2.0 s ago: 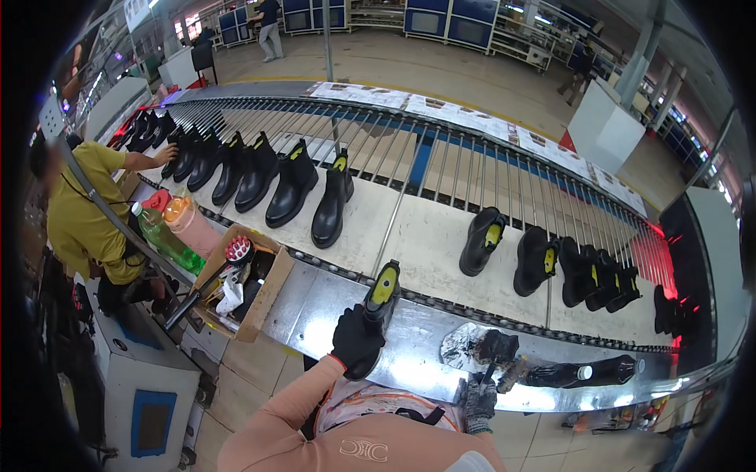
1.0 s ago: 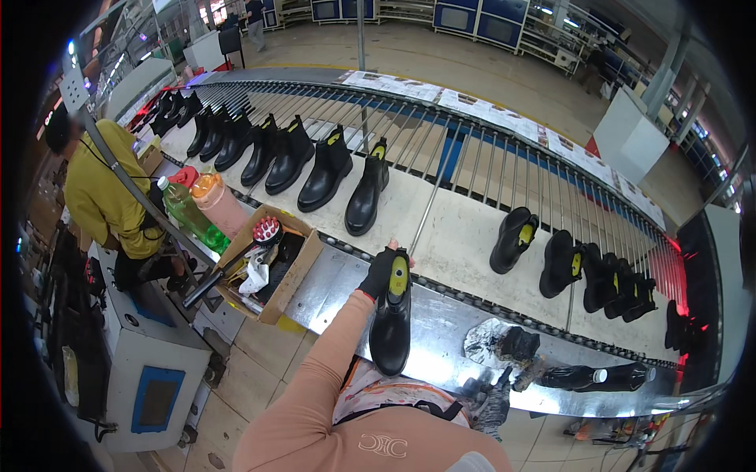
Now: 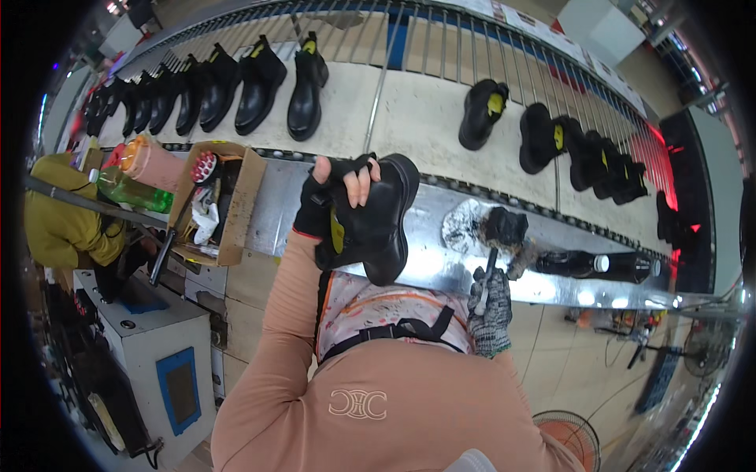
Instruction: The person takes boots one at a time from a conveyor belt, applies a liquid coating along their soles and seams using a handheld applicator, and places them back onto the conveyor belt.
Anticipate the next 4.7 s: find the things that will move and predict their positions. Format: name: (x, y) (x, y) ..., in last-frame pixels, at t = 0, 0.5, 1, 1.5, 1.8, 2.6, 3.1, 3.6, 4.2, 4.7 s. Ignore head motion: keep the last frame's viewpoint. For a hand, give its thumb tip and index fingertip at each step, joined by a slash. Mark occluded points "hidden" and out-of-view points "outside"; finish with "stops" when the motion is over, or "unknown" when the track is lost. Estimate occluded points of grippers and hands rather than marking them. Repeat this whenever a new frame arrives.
black ankle boot with yellow lining: (376, 218) (399, 226) (401, 227) (386, 216) (367, 205) (354, 200) (351, 201) (353, 195) (365, 200) (371, 219)
syringe applicator with black liquid: (488, 274) (476, 237) (460, 231) (446, 223) (420, 216) (404, 236) (418, 255) (433, 266) (452, 259) (461, 251)
left hand: (312, 155)/(350, 206) (346, 158)/(374, 220) (344, 161)/(374, 220) (327, 140)/(355, 201) (303, 130)/(329, 178) (282, 132)/(311, 163) (276, 132)/(308, 159) (277, 124)/(315, 143) (320, 136)/(315, 134) (330, 200)/(299, 186)
right hand: (497, 277)/(494, 271) (477, 289)/(478, 249) (463, 294)/(468, 244) (458, 270)/(450, 236) (420, 260)/(416, 223) (420, 259)/(406, 241) (434, 275)/(418, 259) (441, 281)/(433, 269) (494, 250)/(455, 253) (467, 257)/(471, 243)

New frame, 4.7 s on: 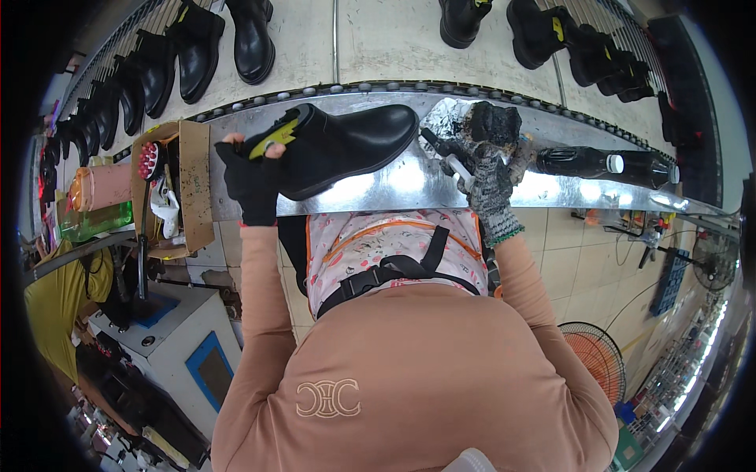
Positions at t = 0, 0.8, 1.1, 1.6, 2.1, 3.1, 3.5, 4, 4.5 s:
black ankle boot with yellow lining: (331, 146) (372, 164) (383, 163) (399, 168) (421, 153) outside (413, 6) stops
syringe applicator with black liquid: (449, 158) (430, 184) (439, 204) (461, 222) (481, 223) (487, 176) (472, 194) (466, 181) (455, 158)
left hand: (278, 140)/(241, 137) (337, 204)/(308, 163) (351, 208)/(331, 170) (371, 203)/(359, 171) (364, 170)/(379, 164) outside (402, 48)/(387, 26) (442, 102)/(442, 98) (378, 103)/(370, 94)
right hand: (457, 164)/(459, 147) (441, 200)/(429, 185) (450, 207)/(433, 197) (482, 239)/(461, 225) (489, 264)/(481, 239) (471, 182)/(479, 170) (474, 193)/(482, 178) (423, 163)/(439, 124) (453, 205)/(440, 193)

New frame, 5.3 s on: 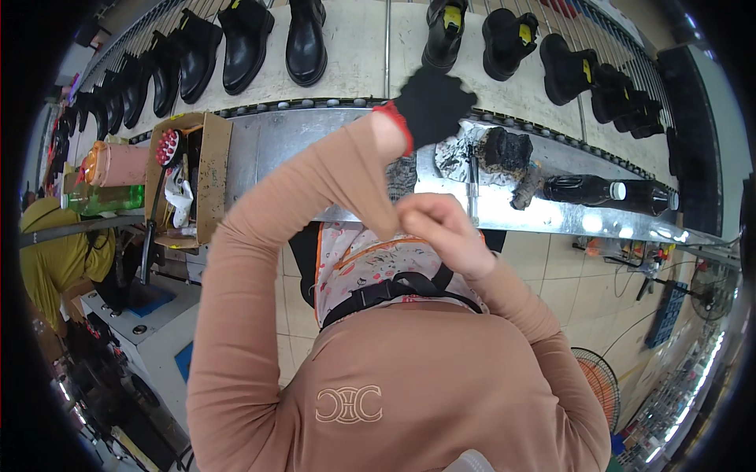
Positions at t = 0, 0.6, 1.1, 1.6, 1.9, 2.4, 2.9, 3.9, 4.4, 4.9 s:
left hand: (450, 126)/(468, 96) (553, 203)/(553, 198) (543, 184)/(550, 176) (535, 157)/(547, 147) (535, 141)/(552, 128) (577, 205)/(595, 180) (548, 205)/(572, 184) (438, 57)/(444, 58) (345, 13)/(359, 15) (324, 20)/(336, 19)
right hand: (406, 219)/(392, 224) (579, 274)/(447, 245) (601, 255)/(479, 206) (617, 226)/(512, 155) (616, 200)/(499, 127) (554, 205)/(430, 159) (589, 210)/(445, 148) (410, 86)/(412, 84) (328, 216)/(316, 194) (321, 208)/(319, 192)

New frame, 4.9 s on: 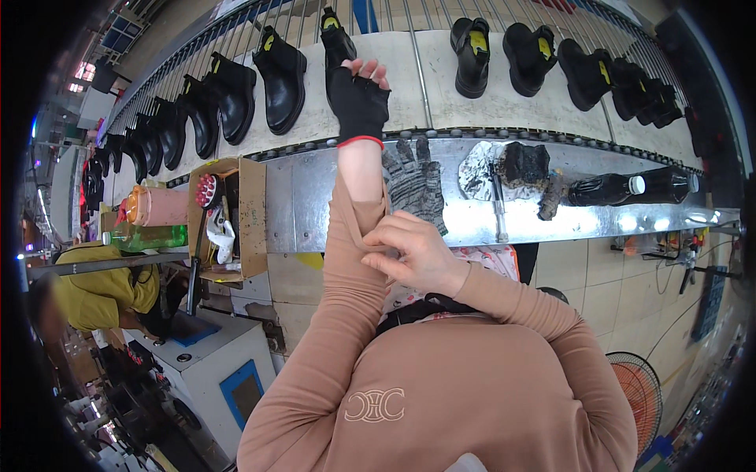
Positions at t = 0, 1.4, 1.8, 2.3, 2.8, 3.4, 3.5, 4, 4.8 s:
black ankle boot with yellow lining: (337, 47) (337, 47) (337, 47) (337, 47) (337, 47) (337, 47) (337, 47) (337, 47) (370, 66)
syringe applicator with black liquid: (497, 198) (497, 198) (497, 198) (497, 198) (497, 198) (502, 198) (501, 197) (523, 216) (475, 205)
left hand: (348, 62)/(359, 60) (423, 197)/(424, 207) (461, 241)/(456, 235) (470, 247)/(464, 227) (498, 259)/(505, 248) (472, 223)/(468, 215) (461, 210)/(457, 207) (440, 191)/(441, 196) (381, 71)/(341, 65)
right hand: (371, 258)/(368, 242) (429, 230)/(430, 213) (446, 200)/(445, 179) (404, 189)/(410, 166) (410, 233)/(414, 209) (493, 228)/(494, 208) (494, 229)/(492, 211) (506, 230)/(522, 213) (462, 214)/(468, 194)

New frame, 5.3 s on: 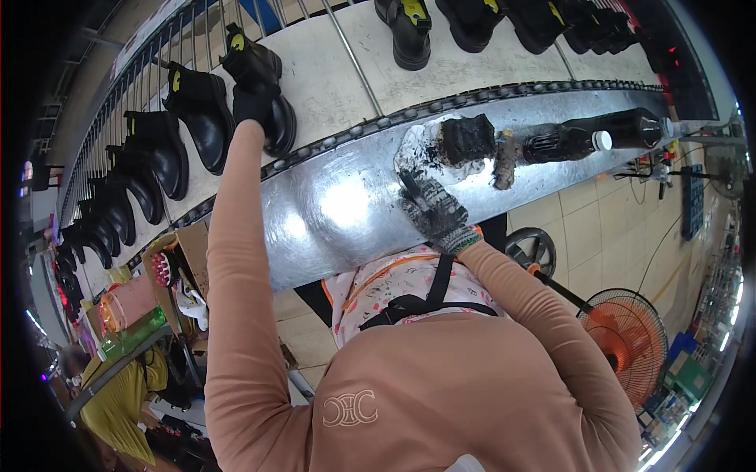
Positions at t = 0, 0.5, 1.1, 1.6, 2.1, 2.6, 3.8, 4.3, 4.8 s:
black ankle boot with yellow lining: (262, 92) (311, 201) (331, 233) (303, 294) (221, 455) (209, 435) (227, 290) (238, 266) (241, 263)
syringe applicator with black liquid: (416, 194) (421, 192) (473, 190) (472, 202) (385, 222) (363, 224) (309, 231) (316, 239) (326, 244)
left hand: (273, 87)/(241, 84) (312, 209)/(281, 185) (229, 152)/(263, 128) (224, 150)/(272, 179) (206, 206)/(280, 232) (206, 207)/(280, 231) (176, 199)/(225, 209) (173, 204)/(215, 209) (173, 205)/(213, 207)
right hand: (404, 205)/(405, 181) (408, 201)/(410, 178) (462, 204)/(472, 179) (472, 204)/(476, 197) (423, 242)/(407, 205) (416, 256)/(394, 210) (356, 238)/(328, 223) (356, 247)/(338, 228) (369, 247)/(347, 235)

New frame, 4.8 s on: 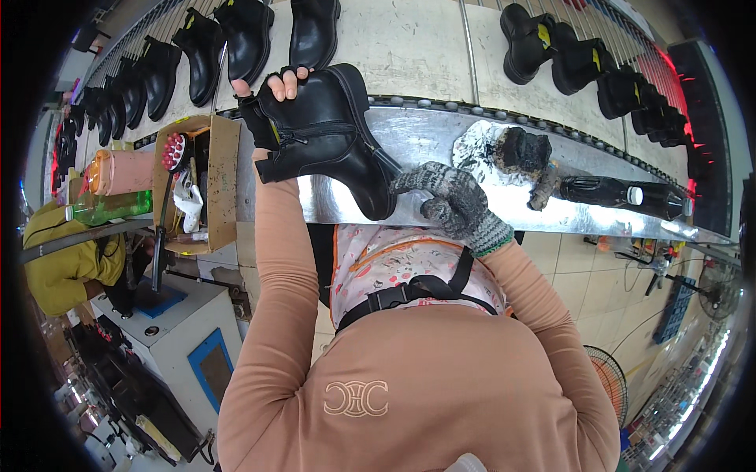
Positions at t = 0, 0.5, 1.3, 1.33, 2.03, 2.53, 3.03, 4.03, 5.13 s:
black ankle boot with yellow lining: (331, 137) (333, 134) (348, 128) (350, 129) (358, 149) (379, 169) (400, 175) (411, 177) (391, 184)
syringe applicator with black liquid: (399, 175) (422, 194) (448, 192) (451, 193) (471, 175) (470, 172) (463, 189) (480, 234) (533, 176)
left hand: (231, 84)/(276, 102) (234, 80)/(280, 91) (269, 65)/(295, 62) (273, 65)/(294, 65) (304, 125)/(268, 122) (351, 192)/(302, 163) (390, 222)/(357, 180) (405, 221)/(399, 198) (366, 225)/(371, 227)
right hand: (416, 207)/(399, 188) (438, 223)/(421, 206) (488, 174)/(448, 186) (493, 172)/(450, 185) (473, 180)/(484, 171) (470, 176)/(468, 166) (470, 195)/(459, 187) (490, 257)/(480, 242) (523, 212)/(528, 194)

